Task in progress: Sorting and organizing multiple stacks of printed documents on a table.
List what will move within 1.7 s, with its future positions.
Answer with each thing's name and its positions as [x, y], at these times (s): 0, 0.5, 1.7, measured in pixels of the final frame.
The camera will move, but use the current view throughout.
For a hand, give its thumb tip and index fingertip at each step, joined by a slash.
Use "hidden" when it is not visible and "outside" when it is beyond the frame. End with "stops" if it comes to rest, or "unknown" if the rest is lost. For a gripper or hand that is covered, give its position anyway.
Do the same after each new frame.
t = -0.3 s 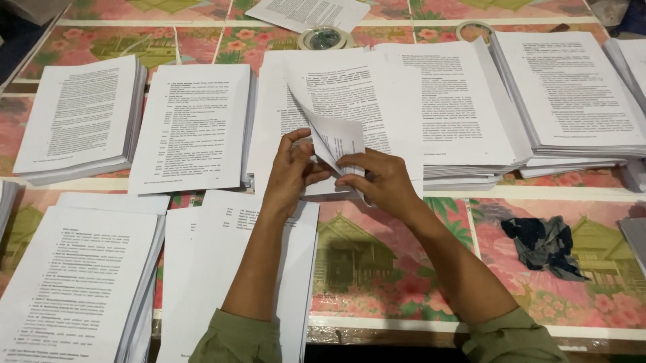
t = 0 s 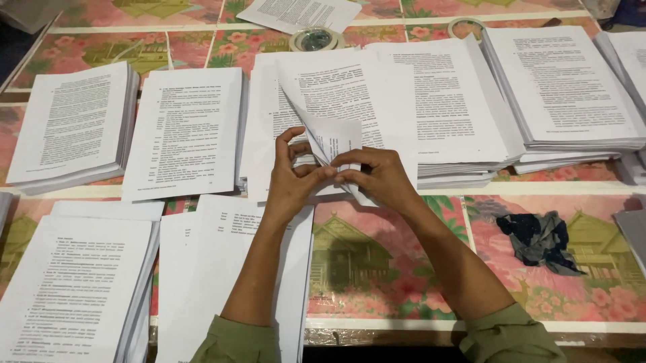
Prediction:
bundle of printed pages: [343, 113] [349, 115] [550, 86]
printed paper sheet: [439, 101] [439, 101] [443, 131]
left hand: [333, 169]/[299, 129] [323, 173]/[303, 132] [417, 184]/[402, 171]
right hand: [337, 177]/[334, 166] [342, 170]/[336, 162] [544, 83]/[564, 115]

